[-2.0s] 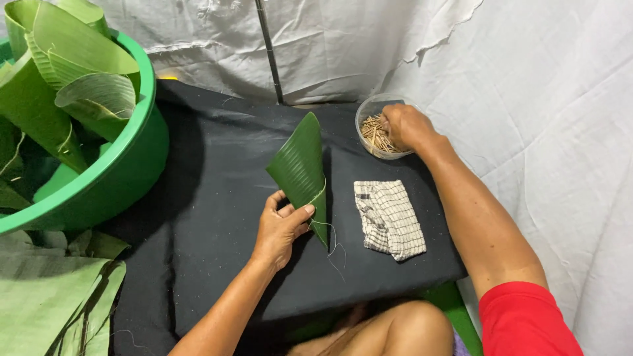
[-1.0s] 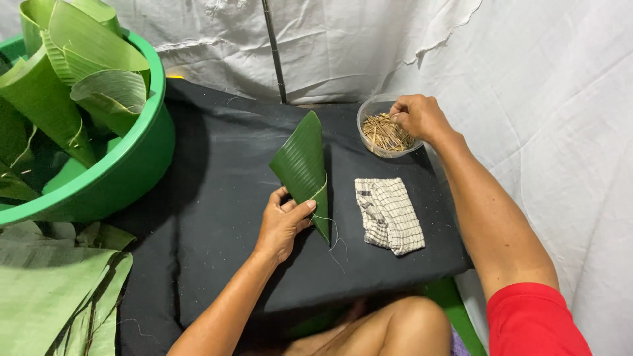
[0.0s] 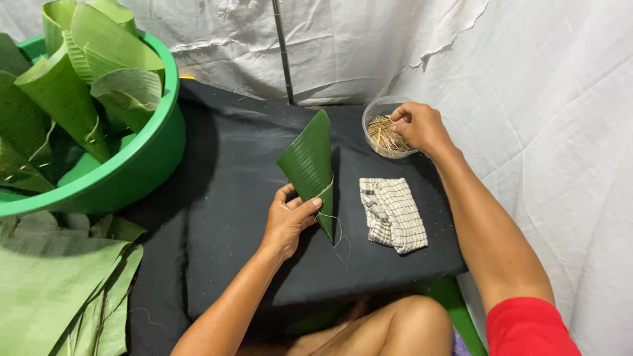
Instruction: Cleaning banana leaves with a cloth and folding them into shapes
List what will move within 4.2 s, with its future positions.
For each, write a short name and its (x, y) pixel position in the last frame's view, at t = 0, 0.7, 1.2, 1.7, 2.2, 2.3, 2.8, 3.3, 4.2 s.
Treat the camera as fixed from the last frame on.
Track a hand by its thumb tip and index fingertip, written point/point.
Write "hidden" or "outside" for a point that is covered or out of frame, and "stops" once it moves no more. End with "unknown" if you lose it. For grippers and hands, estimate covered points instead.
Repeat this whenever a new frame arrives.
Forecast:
banana leaf cone: (311, 170) (283, 199) (280, 213) (287, 229) (290, 230) (290, 232) (286, 229) (288, 245) (291, 240)
small wooden toothpick: (392, 120) (311, 261) (302, 282) (303, 286) (307, 287) hidden hidden hidden hidden
left hand: (321, 201)/(299, 185) (293, 249)/(273, 219) (288, 270)/(263, 230) (295, 274)/(276, 237) (291, 281)/(282, 242) (281, 278)/(282, 244) (285, 283)/(276, 239) (301, 292)/(269, 241) (309, 300)/(285, 244)
right hand: (393, 129)/(391, 121) (323, 269)/(315, 264) (316, 289)/(306, 287) (314, 289)/(304, 287) (320, 289)/(311, 286) (322, 288)/(312, 287) (318, 299)/(309, 297) (329, 295)/(316, 296) (322, 295)/(314, 295)

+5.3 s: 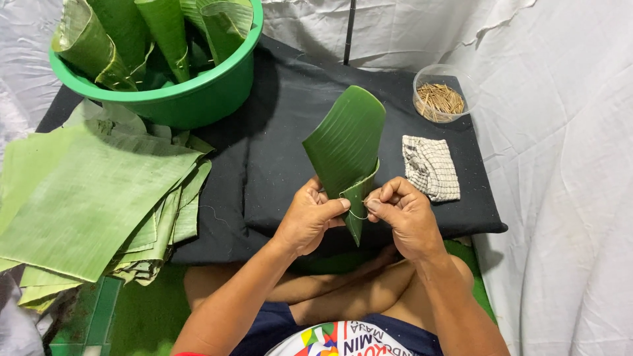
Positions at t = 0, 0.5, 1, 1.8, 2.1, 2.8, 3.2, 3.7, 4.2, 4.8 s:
banana leaf cone: (349, 156) (350, 158) (350, 159) (356, 176) (356, 169) (341, 190) (347, 200) (345, 212) (348, 199) (343, 210)
left hand: (349, 204)/(343, 177) (351, 205)/(343, 179) (344, 195)/(343, 172) (330, 186)/(326, 155) (347, 208)/(323, 150) (320, 188)/(305, 150) (313, 188)/(314, 160) (316, 210)/(330, 175) (333, 203)/(322, 158) (336, 212)/(336, 172)
right hand: (370, 203)/(385, 199) (364, 204)/(382, 200) (366, 188)/(365, 171) (369, 191)/(371, 169) (363, 193)/(371, 167) (379, 184)/(368, 169) (362, 196)/(362, 178) (364, 198)/(355, 170) (371, 186)/(358, 172) (361, 183)/(346, 171)

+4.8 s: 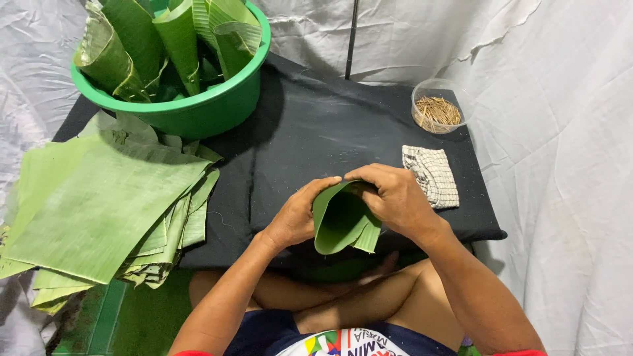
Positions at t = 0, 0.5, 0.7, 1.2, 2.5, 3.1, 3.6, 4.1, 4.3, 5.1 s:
banana leaf cone: (344, 216) (350, 217) (341, 201) (342, 194) (349, 188) (352, 212) (353, 226) (355, 226) (334, 188) (324, 150)
left hand: (337, 218)/(337, 179) (342, 229)/(342, 173) (333, 217)/(319, 162) (346, 222)/(332, 168) (341, 232)/(329, 167) (326, 254)/(338, 213) (312, 266)/(332, 234) (312, 260)/(323, 241) (317, 235)/(323, 213) (319, 185)/(300, 149)
right hand: (362, 190)/(347, 178) (359, 186)/(343, 183) (361, 179)/(348, 175) (355, 169)/(346, 165) (376, 158)/(375, 142) (367, 185)/(356, 176) (340, 208)/(319, 191) (345, 186)/(333, 189) (368, 161)/(361, 130) (338, 187)/(343, 155)

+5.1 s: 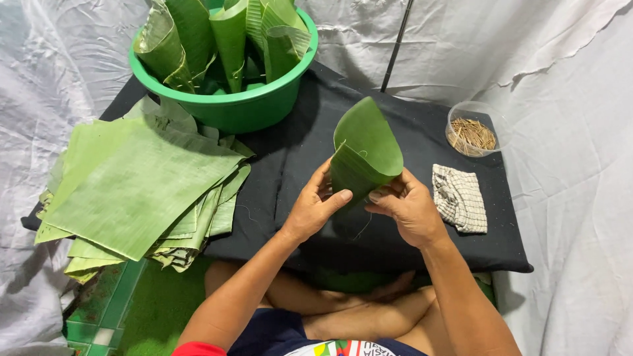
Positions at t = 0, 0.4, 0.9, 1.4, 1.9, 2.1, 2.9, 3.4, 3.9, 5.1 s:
banana leaf cone: (362, 158) (352, 155) (312, 132) (220, 10) outside (186, 12) (194, 30) (197, 45) stops
flat banana leaf sheet: (148, 186) (148, 186) (148, 186) (148, 186) (148, 186) (148, 186) (148, 186) (148, 186) (143, 171) (170, 172)
left hand: (354, 193)/(338, 154) (340, 189)/(330, 158) (301, 170)/(290, 139) (202, 47)/(193, 15) (163, 18)/outside (172, 37)/(151, 3) (179, 43)/(154, 7) (147, 58)/(121, 27) (108, 155)/(94, 139) (126, 151)/(128, 144)
right hand: (372, 197)/(379, 166) (359, 191)/(367, 161) (323, 168)/(327, 135) (251, 48)/(239, 12) (206, 24)/outside (209, 40)/(204, 25) (213, 47)/(209, 35) (199, 34)/(193, 11) (221, 147)/(229, 129) (249, 152)/(252, 144)

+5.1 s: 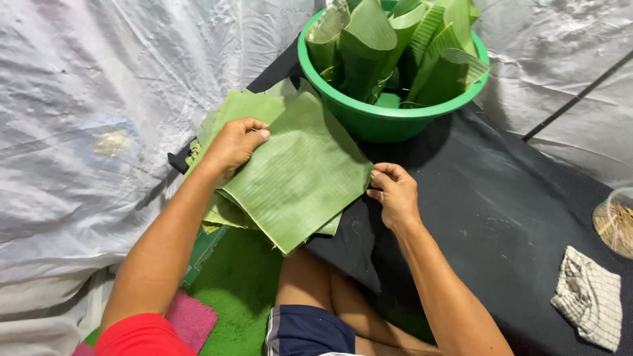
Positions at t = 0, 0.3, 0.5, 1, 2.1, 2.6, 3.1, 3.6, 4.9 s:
flat banana leaf sheet: (299, 170) (350, 185) (381, 204) (430, 220) (511, 260) (510, 262) (510, 254) (499, 254) (498, 253)
white checked cloth: (589, 300) (589, 300) (589, 300) (589, 300) (589, 300) (589, 300) (569, 286) (477, 242) (507, 240)
left hand: (265, 135)/(267, 128) (312, 148)/(312, 142) (348, 163)/(346, 159) (388, 179)/(383, 174) (443, 253)/(437, 235) (444, 269)/(441, 243) (457, 288)/(449, 252) (444, 276)/(443, 230) (440, 285)/(444, 229)
right hand: (372, 173)/(375, 165) (429, 210)/(429, 206) (439, 242)/(435, 236) (440, 266)/(438, 255) (559, 253)/(567, 240) (571, 265)/(596, 252) (574, 296)/(580, 288) (499, 250)/(500, 246) (510, 240)/(515, 231)

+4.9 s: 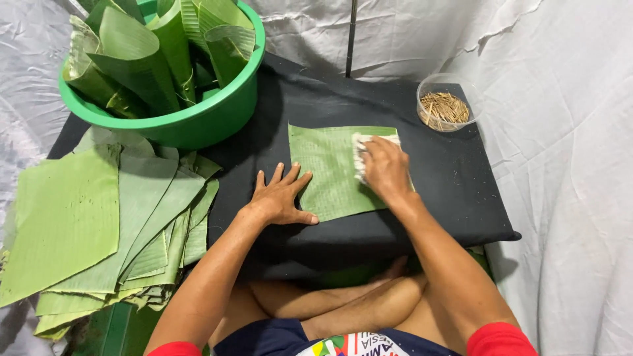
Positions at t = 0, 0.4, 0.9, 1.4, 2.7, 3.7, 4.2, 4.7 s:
white checked cloth: (372, 155) (337, 152) (382, 139) (351, 129) (349, 142) (346, 168) (361, 177) (353, 184)
left hand: (320, 222)/(308, 175) (316, 202)/(306, 162) (317, 200)/(304, 159) (313, 198)/(305, 159) (308, 178)/(303, 153) stops
right hand: (365, 154)/(365, 145) (321, 163)/(322, 146) (368, 146)/(370, 133) (345, 131)/(345, 123) (346, 142)/(345, 134) (341, 167)/(340, 157) (351, 182)/(352, 168) (348, 181)/(344, 172)

